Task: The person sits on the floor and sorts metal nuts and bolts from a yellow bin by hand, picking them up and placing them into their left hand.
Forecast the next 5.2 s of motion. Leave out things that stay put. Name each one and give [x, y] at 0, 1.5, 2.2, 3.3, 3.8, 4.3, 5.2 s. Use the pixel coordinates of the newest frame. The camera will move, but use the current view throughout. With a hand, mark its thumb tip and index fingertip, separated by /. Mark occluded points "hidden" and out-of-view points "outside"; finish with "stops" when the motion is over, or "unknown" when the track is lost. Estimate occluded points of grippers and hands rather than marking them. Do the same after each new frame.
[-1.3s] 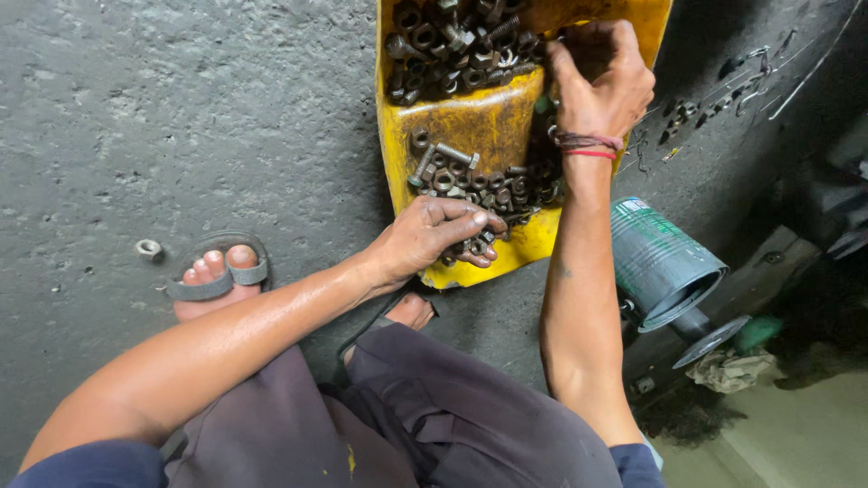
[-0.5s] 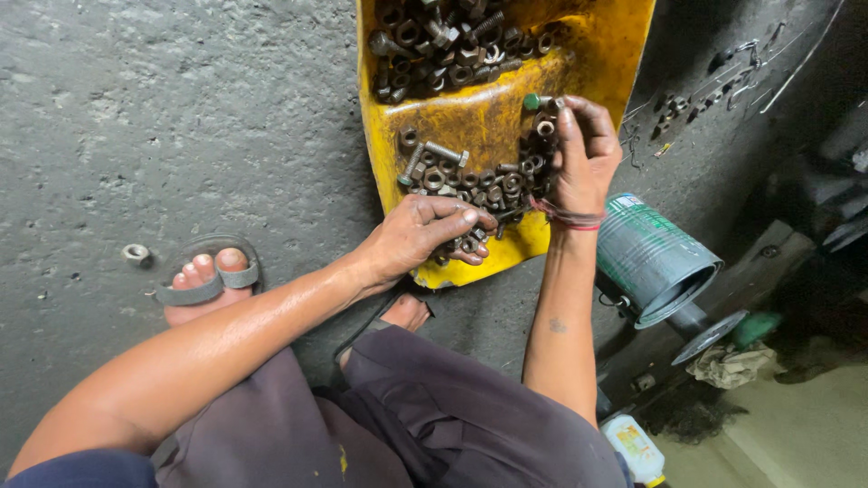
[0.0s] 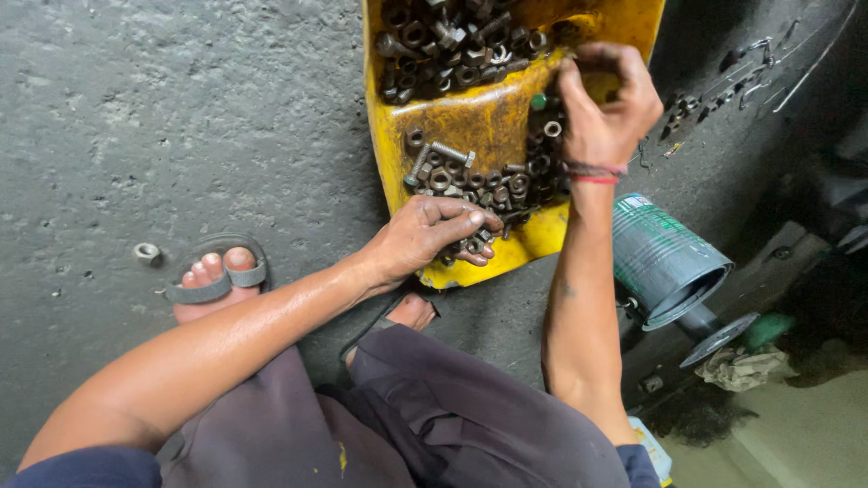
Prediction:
handful of metal nuts: [471, 243] [472, 241] [471, 241] [470, 219] [471, 222] [466, 209] [457, 238]
left hand: [479, 218]/[495, 229] [481, 215]/[498, 226] [481, 216]/[499, 226] [481, 194]/[496, 208] [481, 196]/[497, 208] [474, 176]/[495, 188] [478, 201]/[487, 208]
right hand: [567, 59]/[582, 56] [539, 43]/[562, 34] [567, 55]/[581, 49] [559, 60]/[572, 61] [542, 41]/[565, 37] [588, 122]/[605, 113] unknown

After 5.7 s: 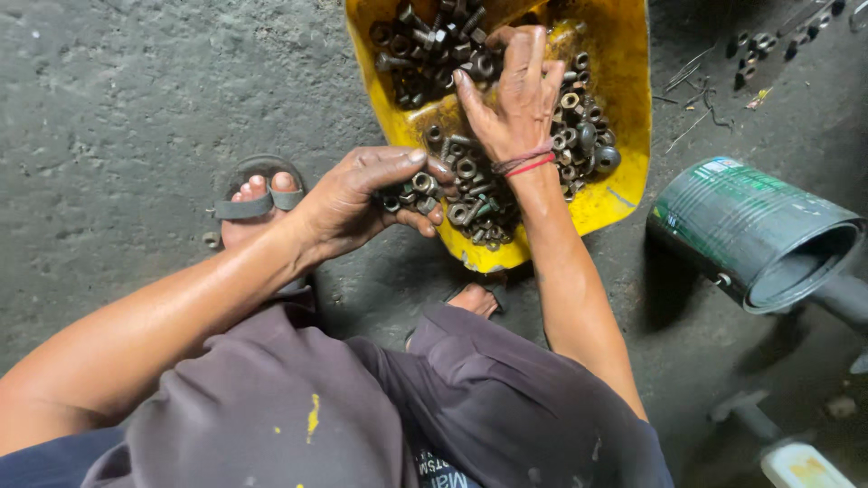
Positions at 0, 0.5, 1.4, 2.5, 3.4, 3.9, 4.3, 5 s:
handful of metal nuts: [411, 192] [398, 220] [402, 213] [404, 205] [406, 199] [413, 199] [426, 185] [466, 184]
steel hex nut: hidden hidden hidden hidden hidden hidden [544, 65] [514, 128]
left hand: [414, 156]/[442, 177] [403, 187]/[431, 209] [405, 180]/[431, 205] [407, 173]/[434, 195] [413, 167]/[441, 186] [416, 168]/[443, 189] [426, 150]/[457, 171] [466, 148]/[493, 164]
right hand: [458, 76]/[500, 29] [491, 148]/[516, 141] [535, 68]/[551, 63] [529, 48]/[556, 32] [574, 24]/[584, 22] [532, 52]/[556, 37] [545, 73]/[561, 63] [517, 129]/[531, 118]

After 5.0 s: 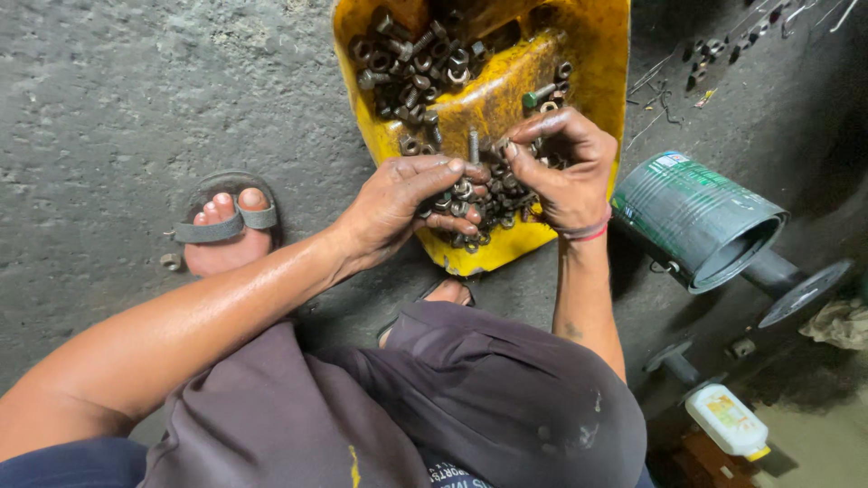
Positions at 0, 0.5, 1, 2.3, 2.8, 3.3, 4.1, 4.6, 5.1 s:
handful of metal nuts: [453, 199] [447, 206] [453, 202] [261, 148] [251, 150] [325, 201] [347, 196] [345, 192] [343, 187]
steel hex nut: hidden hidden [560, 72] [288, 243] [284, 235] hidden hidden hidden hidden
left hand: [454, 165]/[478, 178] [456, 171]/[479, 194] [459, 169]/[482, 188] [236, 105]/[279, 125] [207, 99]/[266, 104] [308, 150]/[347, 176] [332, 149]/[367, 172] [329, 144]/[364, 168] [326, 139]/[362, 164]
right hand: [505, 147]/[519, 135] [535, 25]/[568, 23] [549, 91]/[574, 71] [381, 296]/[388, 281] [307, 239]/[315, 216] [429, 155]/[449, 141] [471, 117]/[490, 89] [484, 89]/[500, 78] [566, 89]/[582, 89]

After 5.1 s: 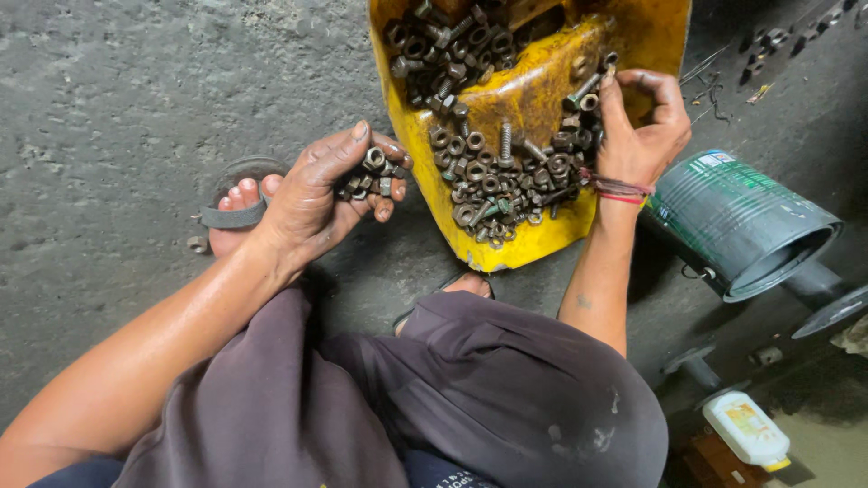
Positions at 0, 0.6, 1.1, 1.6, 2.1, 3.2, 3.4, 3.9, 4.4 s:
handful of metal nuts: [370, 176] [374, 176] [389, 172] [400, 182] [397, 185] [407, 188] [412, 192] [420, 193] [414, 208]
brownish hex nut: hidden hidden hidden hidden hidden [565, 107] [562, 117] [447, 210] hidden
left hand: [355, 126]/[391, 152] [357, 126]/[392, 151] [376, 126]/[412, 152] [391, 136]/[426, 164] [389, 139]/[426, 165] [402, 147]/[440, 168] [409, 149]/[444, 170] [417, 153]/[451, 173] [417, 172]/[444, 188]
right hand: [610, 77]/[628, 78] [522, 54]/[540, 30] [529, 45]/[556, 23] [525, 47]/[551, 23] [547, 32]/[565, 18] [565, 120]/[591, 95] [565, 133]/[585, 111] [482, 226]/[492, 207] [542, 29]/[562, 23]

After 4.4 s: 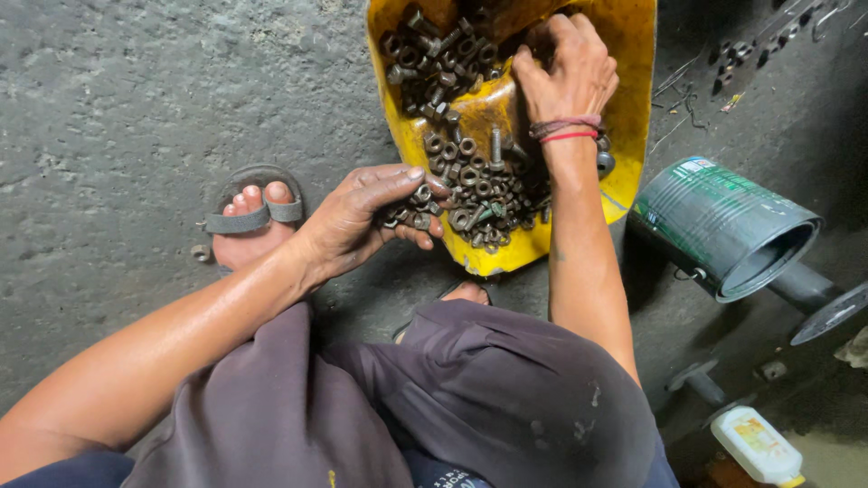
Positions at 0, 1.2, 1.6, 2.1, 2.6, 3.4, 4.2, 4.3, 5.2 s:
left hand: [413, 174]/[439, 191] [406, 161]/[437, 176] [408, 173]/[438, 189] [405, 178]/[431, 192] [402, 176]/[427, 193] stops
right hand: [526, 46]/[544, 41] [523, 109]/[547, 78] [462, 197]/[476, 172] [464, 86]/[506, 52] [492, 69]/[506, 60] [504, 45]/[541, 25] [497, 73]/[540, 43] [487, 69]/[523, 47] [481, 60]/[513, 46]

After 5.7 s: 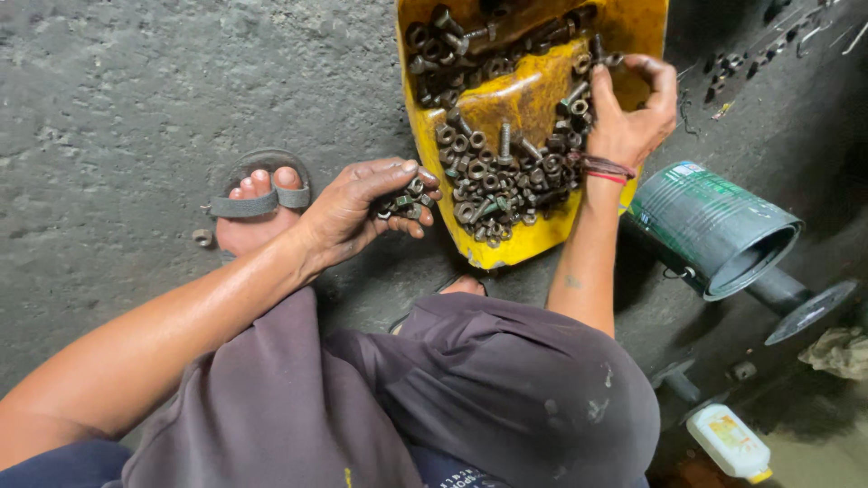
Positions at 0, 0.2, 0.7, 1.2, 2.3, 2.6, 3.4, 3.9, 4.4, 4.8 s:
left hand: [407, 169]/[428, 185] [415, 173]/[435, 189] [411, 170]/[434, 187] [411, 157]/[436, 175] [420, 177]/[441, 196] [414, 172]/[435, 192] [412, 169]/[435, 186] [414, 171]/[436, 189] stops
right hand: [596, 65]/[617, 62] [553, 64]/[564, 62] [516, 55]/[545, 42] [547, 84]/[563, 75] [489, 76]/[513, 50] [555, 46]/[592, 29] [527, 90]/[553, 81] [482, 91]/[519, 62] [480, 81]/[494, 67] [475, 110]/[507, 71]

